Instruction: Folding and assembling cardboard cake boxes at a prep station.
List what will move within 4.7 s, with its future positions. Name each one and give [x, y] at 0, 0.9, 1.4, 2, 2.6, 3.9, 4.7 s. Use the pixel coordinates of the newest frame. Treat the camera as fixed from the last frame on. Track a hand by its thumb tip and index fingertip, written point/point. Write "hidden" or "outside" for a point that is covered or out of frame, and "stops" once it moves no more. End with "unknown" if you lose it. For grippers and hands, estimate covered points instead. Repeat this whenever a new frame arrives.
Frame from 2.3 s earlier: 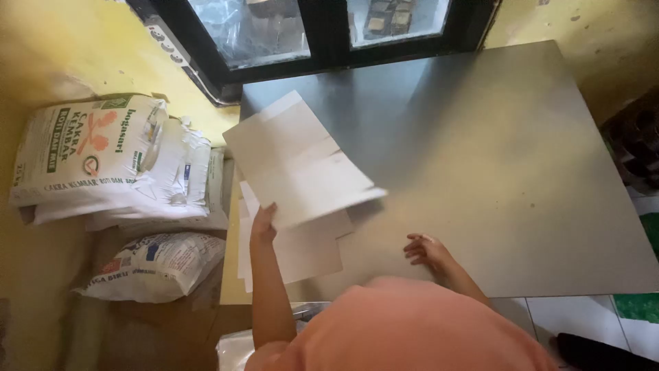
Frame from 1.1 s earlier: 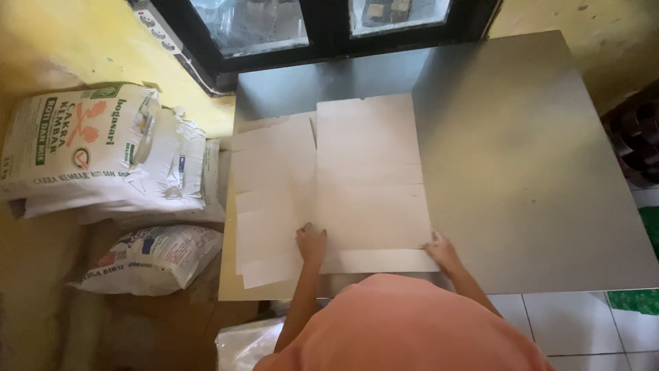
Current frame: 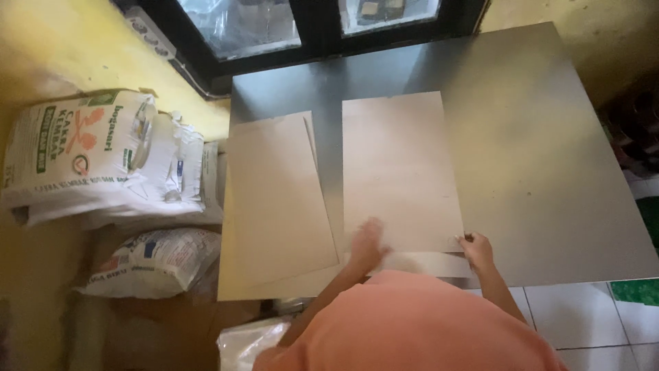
cardboard cake box blank with green and white print: [399, 177] [393, 175] [393, 170] [298, 108] [360, 196] [353, 185] [355, 190]
flat cardboard cake box blank with white edge: [401, 188] [414, 191] [421, 193] [428, 178] stops
left hand: [390, 248]/[379, 221] [401, 261]/[408, 253] [388, 233]/[388, 234] [276, 193]/[282, 189] [391, 274]/[387, 271] [392, 247]/[386, 254] [394, 245]/[389, 250]
right hand: [456, 238]/[462, 236] [467, 229]/[457, 234] [463, 233]/[457, 231] [430, 244]/[433, 223] [434, 233]/[431, 241] [406, 238]/[409, 244] [400, 241]/[399, 244]

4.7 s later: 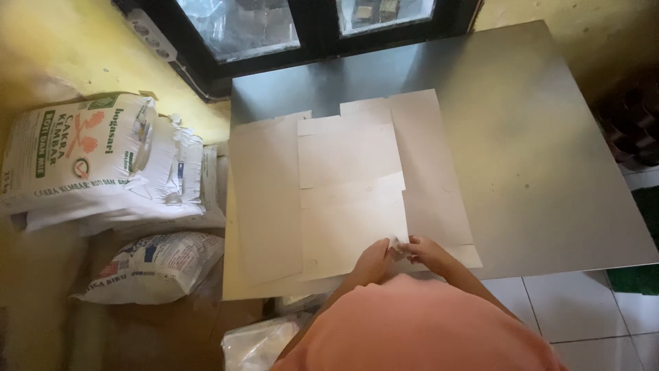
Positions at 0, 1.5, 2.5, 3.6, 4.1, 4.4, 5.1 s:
cardboard cake box blank with green and white print: [352, 194] [363, 186] stops
left hand: [392, 248]/[387, 253] [412, 261]/[408, 250] [399, 275]/[402, 253] [399, 272]/[396, 245] [403, 273]/[398, 244] stops
right hand: [398, 244]/[397, 247] [434, 212]/[430, 215] [381, 234]/[393, 214] [403, 203]/[395, 192] [407, 229]/[405, 213] [419, 249]/[411, 232] [418, 276]/[420, 252]

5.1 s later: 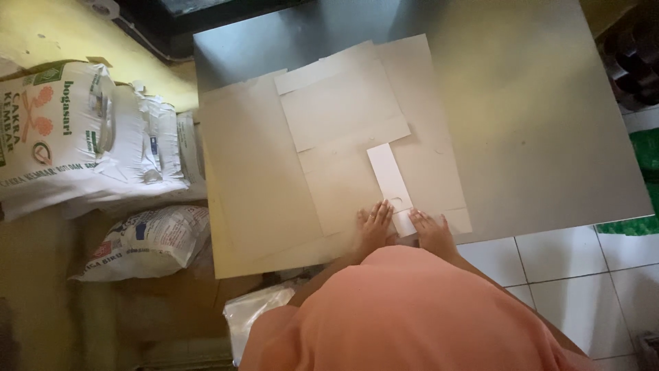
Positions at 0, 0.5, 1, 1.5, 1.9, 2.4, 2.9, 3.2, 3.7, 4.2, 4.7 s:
left hand: [399, 234]/[390, 205] [398, 233]/[391, 205] [398, 233]/[392, 204] [393, 234]/[388, 209] [384, 227]/[384, 208] [383, 226]/[384, 207] [389, 233]/[386, 209] [390, 232]/[389, 209] [393, 238]/[390, 210] [327, 216]/[314, 204] [322, 204]/[320, 202]
right hand: [410, 237]/[411, 212] [422, 252]/[421, 230] [433, 239]/[428, 231] [435, 156]/[432, 152] [409, 140]/[407, 138] [402, 132]/[403, 131] [367, 155]/[367, 140] [372, 163]/[370, 141] [373, 160]/[375, 139] [384, 158]/[394, 142] [382, 190]/[392, 168]

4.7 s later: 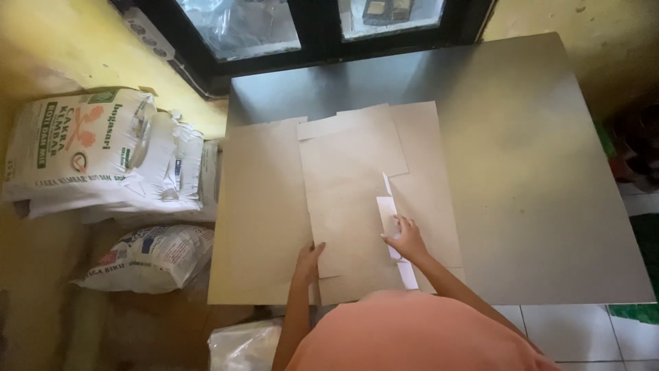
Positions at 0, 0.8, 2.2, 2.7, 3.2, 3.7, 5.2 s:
cardboard cake box blank with green and white print: [354, 194] [366, 192] [376, 190] stops
left hand: [324, 242]/[322, 240] [355, 230]/[335, 219] [344, 237]/[346, 221] [350, 238]/[343, 223] [354, 240]/[345, 223] [368, 220]/[351, 207] [373, 271]/[354, 244]
right hand: [383, 237]/[396, 216] [412, 233]/[411, 215] [384, 250]/[384, 230] stops

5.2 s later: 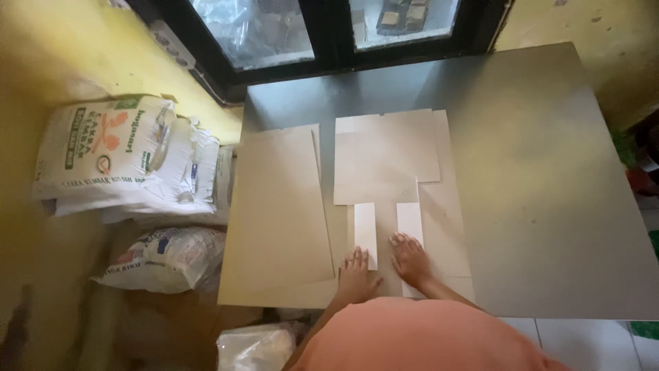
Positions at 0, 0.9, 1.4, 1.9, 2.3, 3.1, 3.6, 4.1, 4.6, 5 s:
left hand: [382, 278]/[364, 249] [356, 263]/[351, 268] [370, 271]/[363, 275] [370, 286]/[376, 279] [373, 285]/[368, 296] [378, 286]/[363, 286] [349, 259]/[344, 264] [341, 210]/[331, 207] [383, 210]/[362, 193] [376, 207]/[366, 195]
right hand: [392, 254]/[392, 235] [393, 251]/[393, 235] [393, 252]/[392, 234] [391, 253]/[391, 235] [393, 253]/[392, 235] [391, 253]/[390, 235] [393, 255]/[392, 238] [394, 262]/[393, 244] [396, 268]/[392, 246] [393, 269]/[392, 246]

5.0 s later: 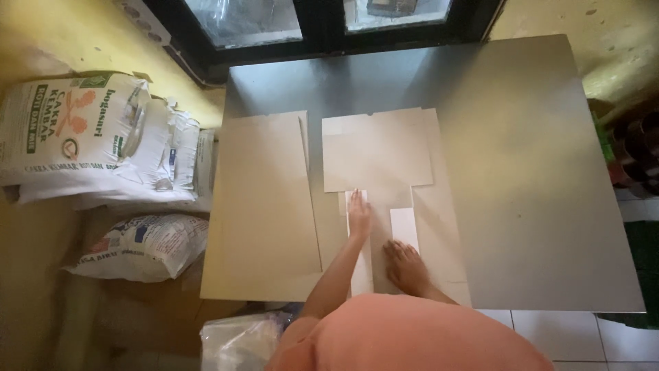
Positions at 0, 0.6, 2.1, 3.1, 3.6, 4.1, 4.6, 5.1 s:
cardboard cake box blank with green and white print: [378, 199] [378, 198] [380, 193] [378, 184] [375, 192] [373, 193] [375, 194] [372, 198]
left hand: [370, 203]/[360, 189] [363, 213]/[347, 196] [361, 160]/[334, 150] [359, 147]/[352, 130] [361, 154]/[348, 135] [359, 136]/[342, 122] [349, 122]/[334, 110] [334, 130]/[319, 122]
right hand: [387, 267]/[386, 244] [389, 268]/[386, 245] [386, 259]/[384, 238] [380, 255]/[380, 233] [377, 267]/[379, 245] [381, 263]/[379, 246] [380, 266]/[377, 249] [381, 273]/[376, 251]

